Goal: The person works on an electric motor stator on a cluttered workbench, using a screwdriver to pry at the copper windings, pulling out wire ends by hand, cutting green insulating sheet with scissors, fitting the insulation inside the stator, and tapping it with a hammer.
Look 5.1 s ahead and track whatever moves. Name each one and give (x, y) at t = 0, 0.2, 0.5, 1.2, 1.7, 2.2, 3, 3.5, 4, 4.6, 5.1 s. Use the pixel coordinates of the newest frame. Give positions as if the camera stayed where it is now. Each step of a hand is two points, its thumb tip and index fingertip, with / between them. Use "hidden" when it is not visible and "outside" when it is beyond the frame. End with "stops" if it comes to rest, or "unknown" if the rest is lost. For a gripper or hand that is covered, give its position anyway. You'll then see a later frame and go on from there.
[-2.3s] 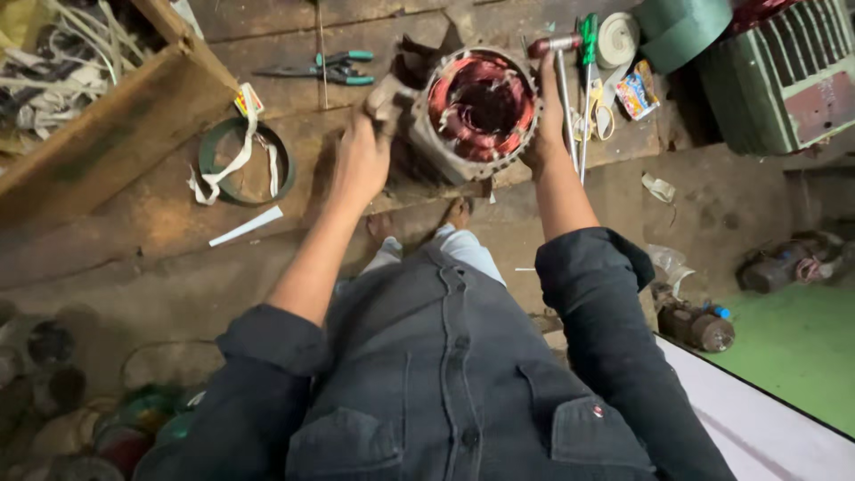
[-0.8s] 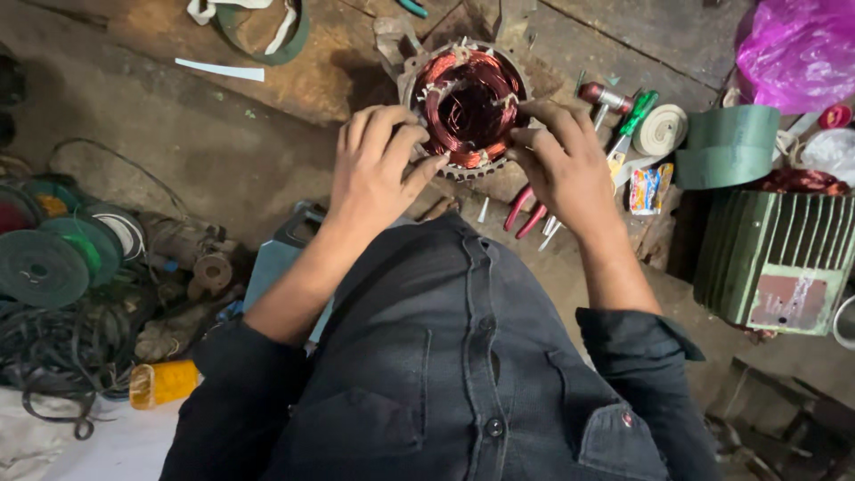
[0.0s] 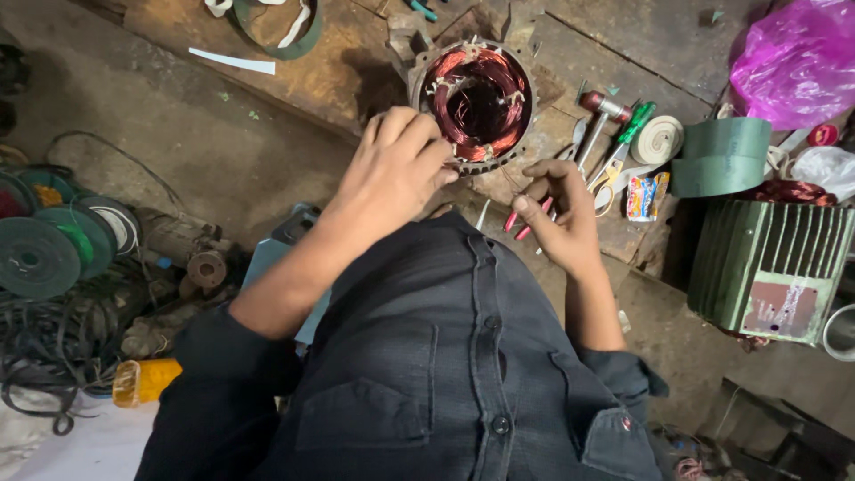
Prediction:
left hand: (452, 178)/(447, 155) (448, 207)/(428, 190) (332, 197)/(327, 220) (448, 81)/(443, 57) (503, 38)/(507, 28) (528, 68)/(540, 60) (463, 74)/(487, 14) (532, 24)/(520, 13) unknown
right hand: (514, 200)/(529, 173) (555, 222)/(561, 201) (598, 247)/(601, 249) (601, 202)/(605, 195) (560, 166)/(568, 154) (568, 217)/(575, 208) (554, 241)/(560, 235) (568, 216)/(574, 207) (603, 213)/(608, 207) (586, 197)/(596, 195) (572, 204)/(596, 188)

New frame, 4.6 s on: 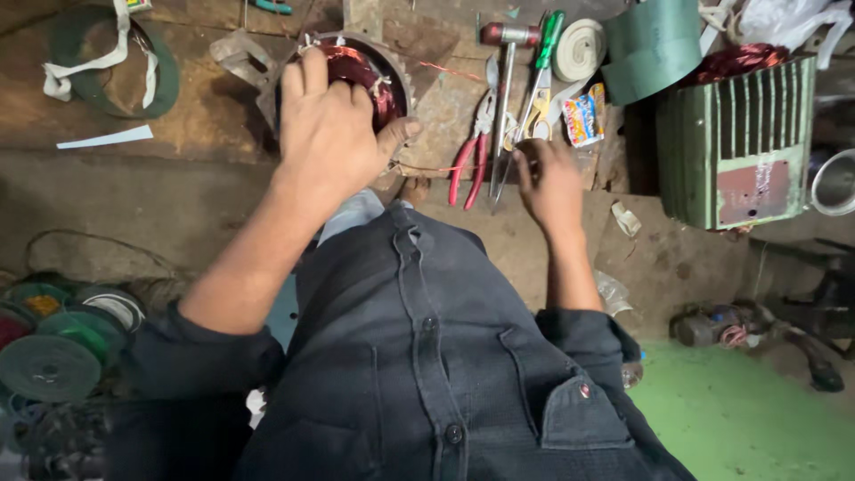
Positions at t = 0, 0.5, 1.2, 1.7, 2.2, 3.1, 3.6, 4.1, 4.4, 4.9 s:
motor stator with copper windings: (358, 88) (358, 88) (358, 88) (358, 88) (358, 88) (358, 88) (358, 88) (358, 88) (375, 107) (381, 112)
long green-handled screwdriver: (532, 94) (532, 94) (533, 39) outside (737, 66) (708, 97) (719, 245) (556, 227) (522, 198) (519, 213)
left hand: (417, 125)/(346, 97) (268, 33)/(289, 56) (346, 108)/(334, 60) (205, 70)/(154, 73) (78, 126)/(92, 140) (414, 14)/outside (425, 165)/(412, 127) (345, 54)/outside (384, 178)/(385, 118) (370, 172)/(359, 142)
right hand: (516, 152)/(526, 146) (511, 158)/(531, 131) (399, 72)/(371, 53) (494, 18)/(467, 44) (778, 22)/(740, 34) (666, 159)/(640, 158) (705, 230)/(695, 210) (488, 194)/(508, 184) (467, 172)/(484, 174) (450, 191)/(458, 189)

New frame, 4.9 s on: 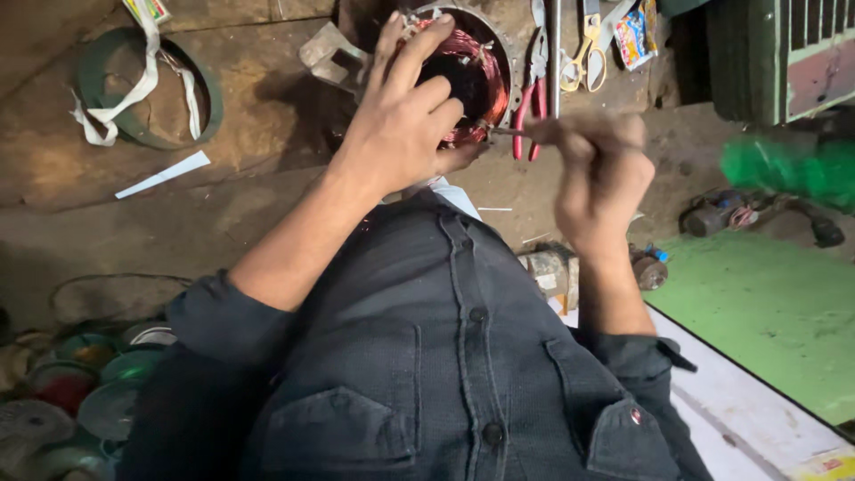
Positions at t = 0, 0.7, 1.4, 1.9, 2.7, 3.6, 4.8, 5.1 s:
long green-handled screwdriver: (695, 156) (706, 171) (515, 28) (574, 76) (651, 140) (652, 254) (511, 72) (623, 210)
left hand: (455, 147)/(441, 119) (465, 144)/(434, 126) (450, 138)/(432, 121) (457, 144)/(436, 126) (463, 145)/(434, 126) (467, 125)/(436, 116) (417, 126)/(409, 113) (431, 140)/(414, 118)
right hand: (568, 148)/(573, 145) (593, 141)/(594, 133) (509, 78)/(527, 61) (533, 43)/(548, 25) (568, 138)/(571, 138) (569, 203)/(576, 198) (471, 118)/(481, 116) (511, 167)/(520, 169)

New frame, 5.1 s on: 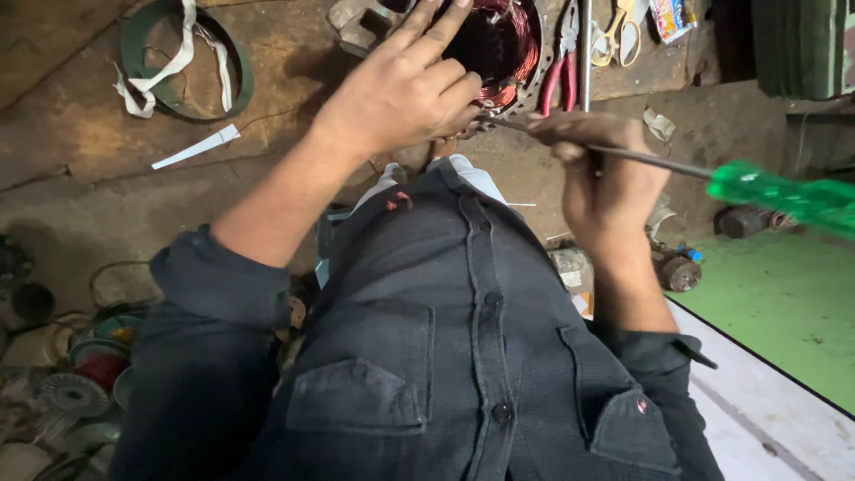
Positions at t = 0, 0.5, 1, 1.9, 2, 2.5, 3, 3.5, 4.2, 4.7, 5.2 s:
motor stator with copper windings: (478, 48) (481, 42) (486, 44) (479, 34) (480, 38) (475, 35) (466, 43) (394, 60) (474, 43) (479, 43) (471, 26)
long green-handled screwdriver: (681, 167) (590, 49) (701, 160) (676, 36) (738, 42) outside outside outside outside outside outside
left hand: (465, 107)/(448, 83) (449, 94)/(465, 81) (486, 113)/(478, 82) (483, 111)/(477, 90) (490, 110)/(473, 92) (491, 99)/(466, 88) (486, 75)/(447, 71) (390, 76)/(368, 64) (490, 55)/outside (491, 46)/outside outside
right hand: (555, 124)/(565, 125) (513, 92)/(527, 87) (590, 122)/(594, 122) (595, 60)/(585, 51) (616, 50)/(611, 54) (576, 35)/(569, 6) (520, 30)/outside (439, 29)/outside (727, 17)/(692, 22) (664, 40)/(644, 36) (673, 13)/(655, 13)

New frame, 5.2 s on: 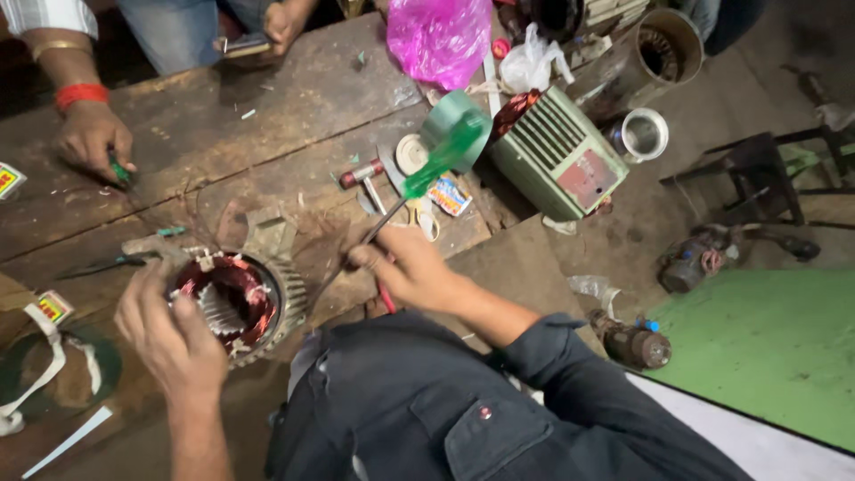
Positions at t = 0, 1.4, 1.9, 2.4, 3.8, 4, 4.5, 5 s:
motor stator with copper windings: (230, 302) (212, 307) (232, 305) (239, 304) (233, 307) stops
long green-handled screwdriver: (394, 208) (274, 157) (262, 195) (238, 151) (277, 175) (284, 206) (278, 191) (299, 153)
left hand: (206, 293)/(177, 264) (207, 289)/(164, 277) (216, 288)/(194, 257) (212, 275)/(197, 251) (210, 279)/(198, 255) (216, 265)/(208, 255) (212, 271)/(196, 248) (211, 269)/(199, 252)
right hand: (357, 253)/(354, 252) (255, 172)/(258, 160) (222, 219)/(239, 208) (206, 174)/(200, 149) (244, 212)/(253, 200) (237, 233)/(243, 233) (243, 210)/(245, 194) (290, 159)/(293, 155)

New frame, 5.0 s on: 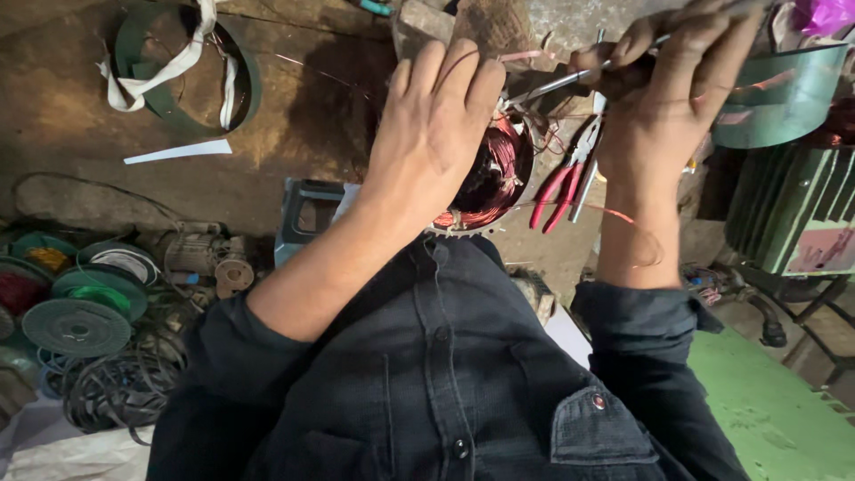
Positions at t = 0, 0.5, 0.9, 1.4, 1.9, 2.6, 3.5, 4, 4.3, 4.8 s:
motor stator with copper windings: (478, 167) (480, 163) (469, 161) (477, 165) (477, 154) (474, 152) (465, 158) (459, 157) (453, 154) (471, 153)
long green-handled screwdriver: (708, 20) (766, 173) (608, 324) (763, 109) (759, 169) (765, 86) (735, 151) (721, 182) (626, 244) (748, 106)
left hand: (485, 98)/(490, 67) (480, 98)/(483, 74) (462, 115)/(481, 86) (469, 148)/(449, 99) (479, 146)/(440, 77) (484, 138)/(441, 85) (478, 137)/(433, 87) (468, 144)/(426, 80) (471, 125)/(429, 76) (454, 132)/(437, 91)
right hand: (696, 23)/(684, 8) (640, 152)/(633, 130) (554, 190)/(541, 196) (695, 116)/(672, 90) (729, 178)/(617, 153) (744, 61)/(640, 100) outside/(617, 20) (642, 119)/(589, 163) (523, 176)/(523, 176) (658, 90)/(586, 126)

